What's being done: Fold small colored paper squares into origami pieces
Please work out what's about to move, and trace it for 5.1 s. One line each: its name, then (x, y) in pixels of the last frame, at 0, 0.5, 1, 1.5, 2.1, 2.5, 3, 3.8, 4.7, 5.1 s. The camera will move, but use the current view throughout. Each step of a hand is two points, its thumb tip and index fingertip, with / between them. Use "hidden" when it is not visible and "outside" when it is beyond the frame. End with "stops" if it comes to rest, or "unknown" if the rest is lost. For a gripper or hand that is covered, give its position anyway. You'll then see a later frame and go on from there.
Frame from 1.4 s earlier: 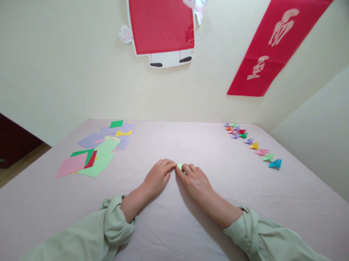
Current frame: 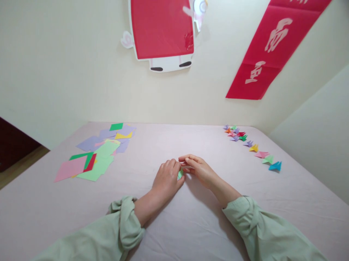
light green folded origami paper: (180, 174) (177, 165) (183, 167) (185, 169) (183, 168) (183, 167) (183, 167) (183, 167) (184, 166) (182, 170)
left hand: (182, 175)/(181, 170) (176, 161)/(174, 165) (177, 172)/(182, 165) (179, 176)/(184, 171) (181, 177)/(184, 175) (181, 179)/(185, 176) (180, 180)/(184, 177) (183, 184)/(186, 173) (179, 178)/(184, 172) (176, 169)/(185, 168)
right hand: (184, 159)/(180, 161) (182, 165)/(179, 159) (188, 166)/(185, 159) (193, 170)/(188, 168) (190, 169)/(188, 171) (190, 167)/(189, 169) (190, 167)/(190, 169) (190, 166)/(189, 168) (193, 176)/(190, 175) (190, 177)/(186, 172)

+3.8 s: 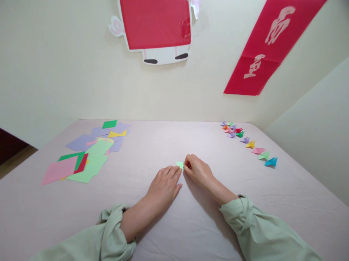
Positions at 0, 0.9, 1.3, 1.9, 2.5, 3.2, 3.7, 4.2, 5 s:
left hand: (180, 184)/(183, 172) (175, 177)/(180, 171) (173, 169)/(181, 168) (171, 168)/(177, 169) (175, 170)/(176, 173) (174, 172)/(176, 175) (173, 171)/(174, 174) (175, 169)/(175, 172) (175, 168)/(175, 172)
right hand: (187, 165)/(186, 167) (190, 175)/(187, 174) (187, 176)/(183, 171) (184, 180)/(178, 176) (184, 180)/(177, 175) (185, 182)/(176, 177) (186, 181)/(177, 178) (186, 185)/(176, 179) (188, 187)/(177, 179)

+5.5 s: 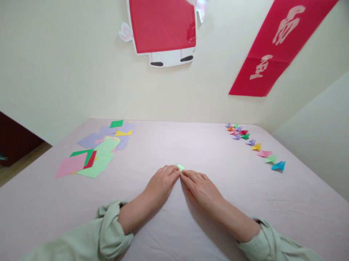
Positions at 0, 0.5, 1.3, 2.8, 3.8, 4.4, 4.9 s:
left hand: (176, 176)/(181, 174) (174, 181)/(181, 174) (172, 173)/(179, 170) (177, 182)/(183, 174) (176, 182)/(185, 174) (179, 172)/(177, 169) (180, 170)/(179, 169)
right hand: (190, 186)/(179, 177) (189, 185)/(179, 176) (183, 180)/(180, 177) (190, 179)/(182, 175) (187, 170)/(185, 169) (186, 168)/(181, 164) (184, 165)/(180, 164)

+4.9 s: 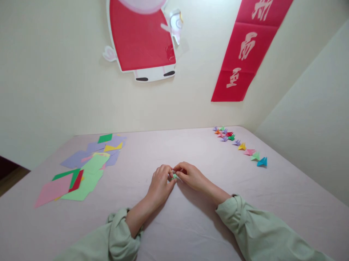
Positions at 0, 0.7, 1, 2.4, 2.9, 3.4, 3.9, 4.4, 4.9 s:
light green folded origami paper: (176, 176) (174, 170) (172, 173) (172, 168) stops
left hand: (174, 179)/(173, 178) (172, 171)/(172, 171) stops

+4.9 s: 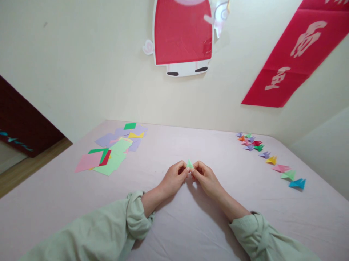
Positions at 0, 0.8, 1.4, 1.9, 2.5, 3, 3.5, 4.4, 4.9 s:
left hand: (190, 168)/(187, 175) (192, 166)/(189, 172) (189, 168)/(186, 168) (190, 169)/(187, 163) (191, 168)/(195, 164) (189, 171)/(191, 166) (185, 169)/(189, 167) (188, 173)/(194, 169) (187, 169)/(190, 164)
right hand: (190, 168)/(193, 173) (194, 167)/(195, 173) (191, 169)/(192, 168) (196, 163)/(196, 170) (196, 166)/(196, 172) (195, 167)/(194, 172) (194, 167)/(195, 173) (195, 164)/(195, 169) (196, 167)/(196, 163)

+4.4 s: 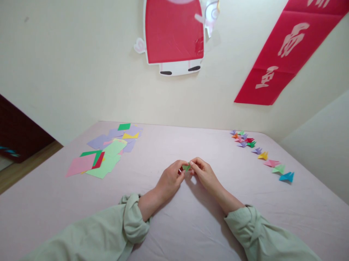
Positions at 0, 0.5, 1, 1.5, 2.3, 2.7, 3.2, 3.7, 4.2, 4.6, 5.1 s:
left hand: (184, 173)/(189, 168) (183, 169)/(186, 164) (182, 167)/(183, 162) (184, 169)/(184, 163) (182, 170)/(182, 168) (182, 172)/(183, 169) (182, 174)/(184, 168) (180, 168)/(181, 169) (182, 169)/(181, 171) (183, 168)/(182, 170) (182, 168)/(179, 170)
right hand: (190, 163)/(191, 168) (191, 166)/(191, 162) (189, 169)/(189, 167) (190, 166)/(190, 169) (190, 171)/(188, 170) (189, 173)/(186, 170) (190, 171)/(187, 171) (187, 167)/(185, 168) stops

